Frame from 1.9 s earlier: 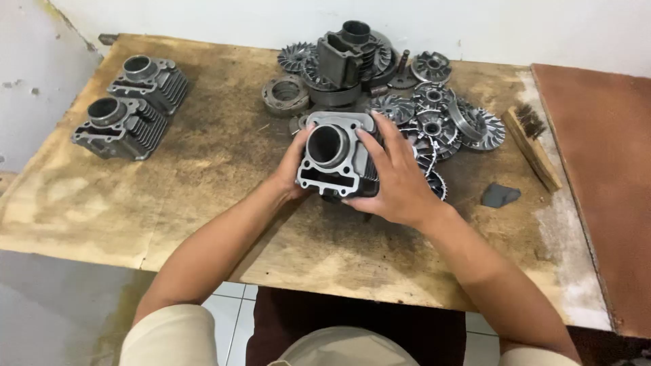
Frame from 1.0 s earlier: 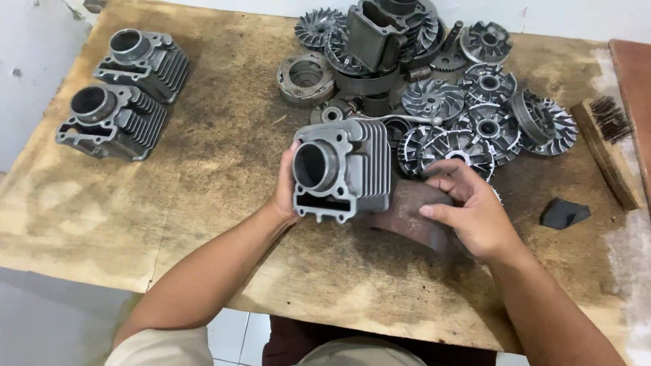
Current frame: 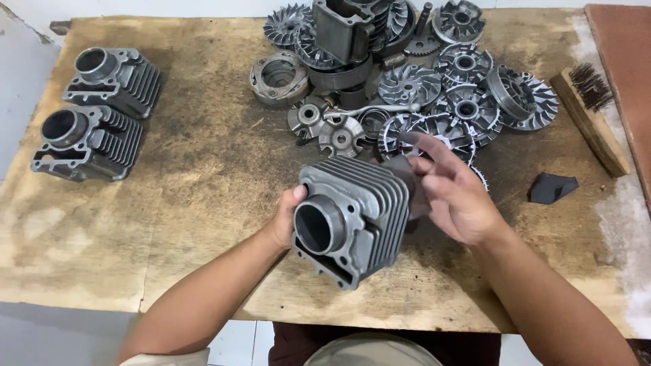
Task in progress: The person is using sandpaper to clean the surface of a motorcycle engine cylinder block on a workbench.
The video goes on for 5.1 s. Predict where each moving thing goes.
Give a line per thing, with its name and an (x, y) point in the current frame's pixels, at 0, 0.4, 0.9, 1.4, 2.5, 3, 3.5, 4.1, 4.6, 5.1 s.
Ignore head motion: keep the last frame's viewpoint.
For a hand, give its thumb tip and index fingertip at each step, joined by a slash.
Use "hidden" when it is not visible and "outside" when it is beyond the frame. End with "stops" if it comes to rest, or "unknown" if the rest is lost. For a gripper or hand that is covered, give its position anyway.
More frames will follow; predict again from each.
finned metal cylinder block: (351, 221) (341, 196) (339, 203) (342, 205) (341, 205) (338, 209) (340, 211) (339, 205) (336, 209) (335, 211)
curled sandpaper roll with brown backing: (409, 181) (401, 164) (485, 188) (448, 167) (460, 164) (449, 173) (433, 160) (413, 160) (404, 173) (397, 187)
left hand: (292, 158)/(328, 165) (293, 162)/(330, 170) (289, 159)/(324, 169) (310, 172)/(328, 172) (319, 189)/(328, 144) (323, 186)/(332, 138) (319, 193)/(338, 158) (322, 189)/(338, 161) (318, 192)/(333, 163) (325, 194)/(342, 162)
right hand: (424, 179)/(401, 132) (398, 187)/(374, 168) (474, 217)/(474, 224) (401, 209)/(385, 196) (415, 206)/(390, 194) (400, 227)/(363, 218) (397, 209)/(370, 201) (386, 228)/(360, 215) (389, 256)/(357, 236) (387, 270)/(356, 255)

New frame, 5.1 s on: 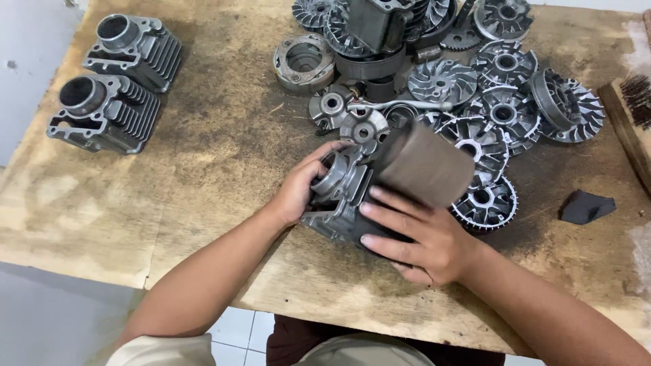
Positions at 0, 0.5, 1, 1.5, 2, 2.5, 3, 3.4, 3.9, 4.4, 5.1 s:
curled sandpaper roll with brown backing: (412, 175) (413, 174) (424, 148) (430, 135) (420, 157) (436, 135) (428, 151) (425, 166) (442, 160) (467, 149) (463, 159)
left hand: (335, 177)/(356, 144) (337, 178)/(359, 146) (338, 181)/(362, 147) (336, 182)/(361, 147) (329, 176)/(355, 144) (328, 176)/(357, 145) (328, 173)/(356, 142) (327, 176)/(356, 145) (328, 174)/(355, 142) (329, 170)/(350, 140) (325, 188)/(344, 146)
right hand: (393, 260)/(362, 241) (388, 248)/(360, 225) (394, 231)/(363, 200) (392, 232)/(356, 200) (379, 231)/(352, 202) (384, 207)/(361, 175) (371, 236)/(345, 205) (379, 253)/(349, 218) (393, 229)/(369, 195) (401, 235)/(377, 192) (402, 236)/(374, 196)

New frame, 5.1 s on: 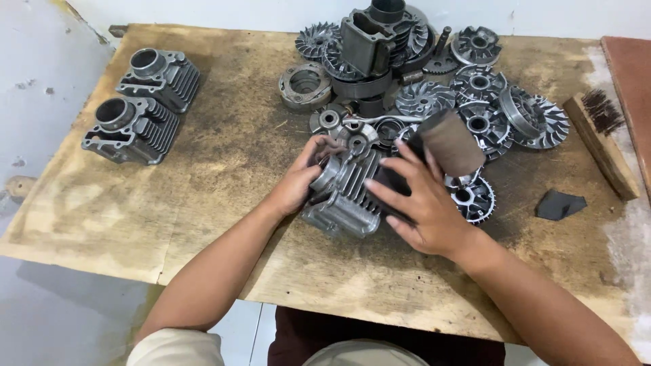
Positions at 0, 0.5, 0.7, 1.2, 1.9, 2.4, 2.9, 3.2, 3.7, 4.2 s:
curled sandpaper roll with brown backing: (437, 149) (426, 159) (422, 158) (417, 163) (417, 158) (414, 155) (420, 145) (415, 152) (423, 132) (407, 146)
left hand: (321, 183)/(337, 146) (334, 189)/(343, 155) (329, 180)/(335, 156) (331, 169)/(338, 151) (331, 164)/(335, 151) (334, 166)/(337, 151) (328, 166)/(335, 147) (329, 167)/(334, 149) (331, 166)/(336, 148) (333, 171)/(336, 150)
right hand: (388, 220)/(363, 184) (386, 207)/(363, 185) (380, 211)/(364, 196) (379, 222)/(358, 211) (391, 221)/(360, 210) (391, 214)/(363, 200) (390, 217)/(357, 190) (372, 215)/(350, 186) (367, 209)/(346, 179) (363, 223)/(338, 197)

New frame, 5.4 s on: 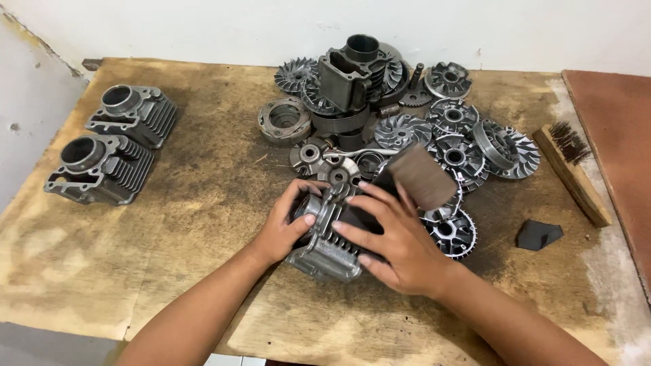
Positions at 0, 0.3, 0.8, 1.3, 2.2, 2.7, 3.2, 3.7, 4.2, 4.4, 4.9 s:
finned metal cylinder block: (328, 233) (330, 233) (325, 233) (328, 234) (330, 238) (330, 243) (340, 241) (334, 251) (333, 251) (337, 252) (338, 253)
curled sandpaper roll with brown backing: (410, 183) (408, 187) (403, 188) (405, 200) (420, 188) (419, 199) (418, 202) (425, 187) (420, 186) (423, 189) (423, 191)
left hand: (315, 218)/(318, 194) (316, 218)/(319, 193) (316, 217)/(319, 194) (319, 218)/(320, 195) (322, 224)/(318, 193) (323, 229)/(318, 193) (332, 217)/(344, 220) (331, 223)/(324, 238) (327, 227)/(327, 235) (327, 231)/(331, 234) (312, 272)/(349, 215)
right hand: (357, 252)/(335, 224) (360, 246)/(338, 220) (353, 275)/(329, 249) (359, 261)/(335, 236) (365, 260)/(343, 227) (368, 276)/(344, 254) (365, 261)/(345, 239) (369, 246)/(347, 215) (363, 263)/(337, 236) (378, 246)/(352, 226) (380, 253)/(348, 237)

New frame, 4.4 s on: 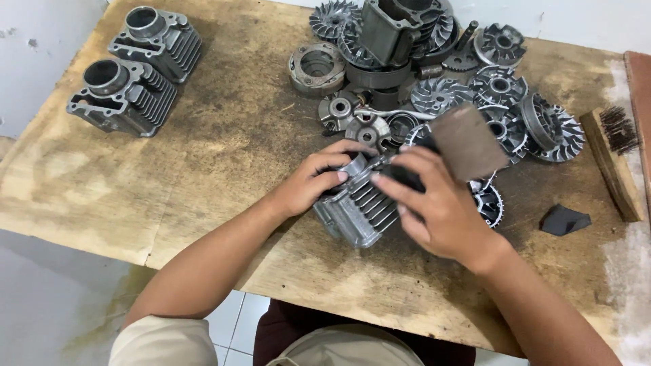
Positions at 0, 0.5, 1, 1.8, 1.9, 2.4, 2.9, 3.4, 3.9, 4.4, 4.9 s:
finned metal cylinder block: (356, 201) (359, 201) (367, 197) (359, 193) (365, 194) (368, 196) (369, 197) (371, 197) (370, 198) (369, 201) (365, 207)
curled sandpaper roll with brown backing: (456, 147) (457, 149) (480, 131) (434, 144) (438, 141) (460, 143) (443, 151) (451, 159) (438, 159) (457, 146) (448, 152)
left hand: (349, 179)/(351, 183) (334, 215)/(374, 166) (348, 222)/(363, 178) (354, 219)/(359, 174) (357, 221)/(363, 175) (365, 227)/(368, 181) (367, 229)/(367, 184) (368, 231)/(369, 186) (368, 234)/(366, 189) (364, 236)/(366, 189) (347, 242)/(363, 197)
right hand: (398, 201)/(375, 178) (399, 208)/(372, 186) (426, 177)/(412, 152) (395, 209)/(372, 190) (410, 191)/(381, 179) (419, 196)/(391, 180) (408, 223)/(390, 191) (407, 223)/(387, 196) (407, 225)/(384, 197) (422, 218)/(396, 188) (418, 223)/(401, 204)

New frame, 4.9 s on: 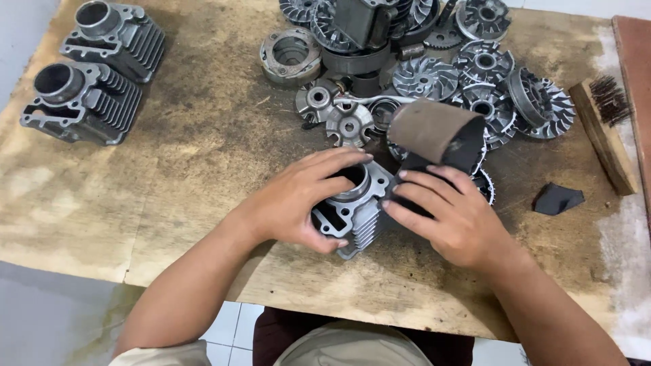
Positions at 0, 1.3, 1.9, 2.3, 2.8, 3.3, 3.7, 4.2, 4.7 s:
finned metal cylinder block: (352, 206) (354, 204) (353, 206) (353, 204) (355, 203) (349, 188) stops
curled sandpaper roll with brown backing: (435, 142) (436, 142) (438, 154) (454, 137) (458, 126) (469, 123) (455, 122) (432, 113) (410, 123)
left hand: (335, 245)/(349, 196) (338, 242)/(352, 195) (340, 241)/(351, 196) (334, 238)/(350, 188) (337, 237)/(348, 192) (333, 213)/(349, 165) (334, 220)/(344, 171) stops
right hand: (408, 220)/(389, 201) (414, 218)/(391, 202) (392, 221)/(376, 204) (409, 198)/(395, 182) (434, 192)/(408, 171) (417, 188)/(400, 169) (419, 194)/(401, 177) (414, 183)/(391, 168) (397, 193)/(379, 184)

